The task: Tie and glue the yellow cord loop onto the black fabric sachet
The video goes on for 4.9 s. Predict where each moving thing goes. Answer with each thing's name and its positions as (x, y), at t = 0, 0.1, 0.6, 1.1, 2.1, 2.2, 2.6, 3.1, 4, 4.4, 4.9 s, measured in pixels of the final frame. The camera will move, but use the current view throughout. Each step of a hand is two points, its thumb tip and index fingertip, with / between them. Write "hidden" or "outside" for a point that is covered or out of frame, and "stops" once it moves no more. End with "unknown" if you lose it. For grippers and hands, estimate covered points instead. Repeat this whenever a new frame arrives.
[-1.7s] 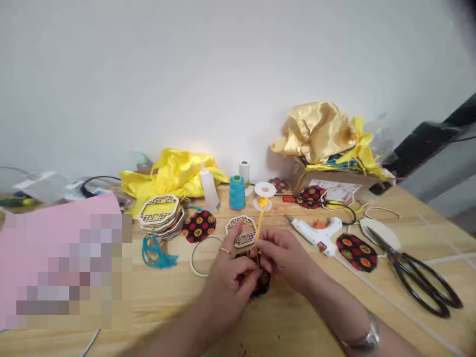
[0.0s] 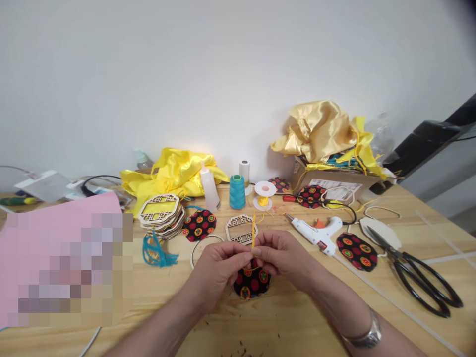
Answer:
yellow cord: (254, 245) (254, 245) (253, 244) (241, 238) (253, 244) (253, 244) (255, 244) (253, 245) (257, 240) (255, 243) (253, 244)
left hand: (255, 252)/(256, 259) (255, 252)/(256, 258) (255, 254)/(255, 260) (245, 240)/(246, 245) (256, 250)/(262, 253) (255, 251)/(260, 251) (257, 251)/(261, 251) (254, 250)/(257, 259) (250, 260)/(258, 267) (254, 264)/(264, 273) (254, 252)/(257, 254)
right hand: (252, 250)/(258, 256) (253, 250)/(258, 255) (251, 251)/(255, 255) (255, 241)/(257, 254) (248, 243)/(255, 252) (249, 244)/(259, 255) (253, 244)/(259, 252) (251, 250)/(254, 254) (258, 240)/(261, 249) (251, 244)/(258, 251) (253, 247)/(258, 255)

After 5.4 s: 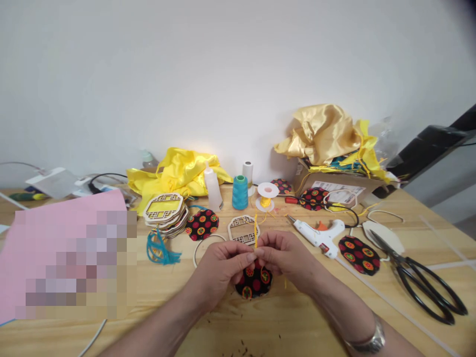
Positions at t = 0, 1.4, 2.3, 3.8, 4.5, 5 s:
left hand: (257, 253)/(260, 259) (248, 241)/(249, 245) (259, 252)/(260, 255) (250, 256)/(259, 260) (258, 254)/(258, 239) (256, 253)/(260, 258)
right hand: (253, 250)/(260, 255) (257, 237)/(254, 243) (255, 243)/(259, 252) (262, 239)/(265, 250) (257, 246)/(261, 253) (255, 248)/(260, 254)

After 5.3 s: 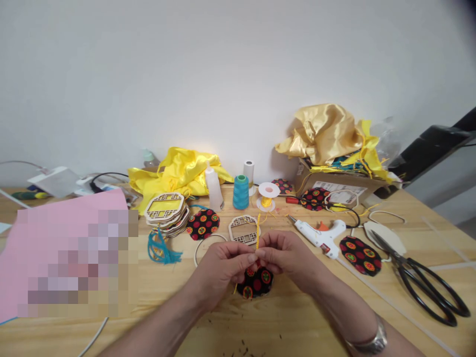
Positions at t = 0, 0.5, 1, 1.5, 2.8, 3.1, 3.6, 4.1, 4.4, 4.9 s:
yellow cord: (257, 247) (254, 244) (244, 237) (244, 240) (257, 248) (261, 251) (252, 245) (257, 244) (259, 244) (253, 246)
left hand: (258, 256)/(260, 260) (256, 252)/(258, 258) (246, 239)/(249, 243) (248, 240)/(247, 244) (257, 252)/(258, 258) (261, 258)/(257, 269) (252, 247)/(252, 254) (259, 250)/(259, 259) (259, 250)/(262, 256) (255, 248)/(255, 258)
right hand: (254, 252)/(261, 256) (254, 249)/(256, 253) (256, 244)/(258, 258) (249, 278)/(244, 276) (250, 248)/(258, 255) (261, 234)/(266, 244) (256, 235)/(254, 247) (254, 244)/(259, 251) (256, 242)/(261, 249) (253, 250)/(255, 253)

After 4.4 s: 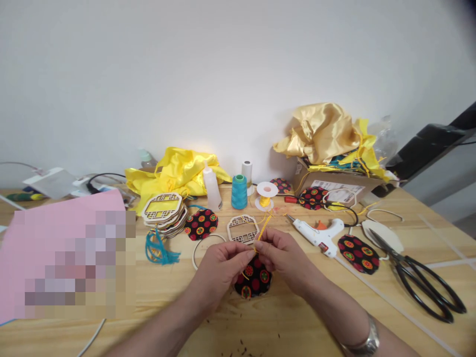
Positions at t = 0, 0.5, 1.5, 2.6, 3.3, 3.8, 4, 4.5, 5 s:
yellow cord: (257, 244) (251, 246) (252, 245) (259, 241) (252, 243) (253, 246) (253, 246) (250, 246) (245, 241)
left hand: (257, 249)/(260, 256) (253, 248)/(253, 258) (253, 252)/(256, 259) (252, 261)/(262, 267) (255, 252)/(260, 252) (255, 254)/(258, 259) (256, 256)/(259, 261) (253, 252)/(256, 256) (246, 242)/(250, 248)

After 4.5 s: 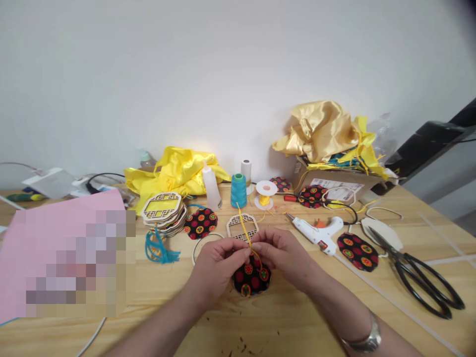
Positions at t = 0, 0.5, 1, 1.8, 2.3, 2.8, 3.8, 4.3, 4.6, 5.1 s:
yellow cord: (249, 244) (244, 240) (242, 240) (254, 242) (251, 244) (252, 243) (255, 240) (257, 238) (257, 239) (253, 243)
left hand: (252, 251)/(255, 254) (245, 241)/(249, 246) (247, 239)/(246, 241) (256, 251)/(262, 263) (255, 248)/(253, 258) (253, 248)/(248, 261) (249, 257)/(257, 258) (251, 258)/(262, 265) (247, 252)/(251, 245) (252, 254)/(260, 243)
right hand: (252, 245)/(251, 248) (252, 245)/(254, 255) (250, 266)/(243, 261) (248, 242)/(253, 252) (249, 248)/(253, 252) (253, 245)/(257, 255) (256, 239)/(260, 252) (253, 238)/(261, 247) (254, 241)/(259, 249) (254, 245)/(255, 255)

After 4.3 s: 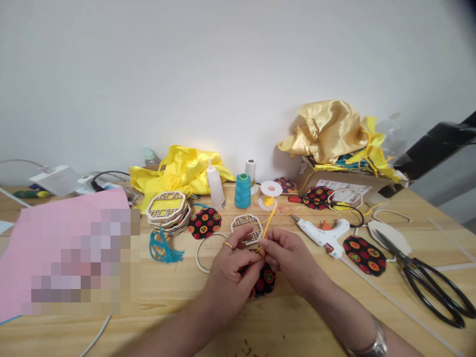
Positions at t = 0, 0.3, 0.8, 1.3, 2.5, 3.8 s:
yellow cord: (263, 239) (262, 240) (259, 244) (258, 245) stops
left hand: (257, 259)/(268, 267) (252, 253)/(257, 246) (258, 256)/(265, 244) (258, 253)/(262, 255) (259, 250)/(259, 255) (255, 245)/(258, 249)
right hand: (259, 239)/(267, 249) (259, 242)/(265, 250) (259, 246)/(261, 256) (258, 247)/(259, 254) (257, 243)/(259, 252) (256, 239)/(255, 244)

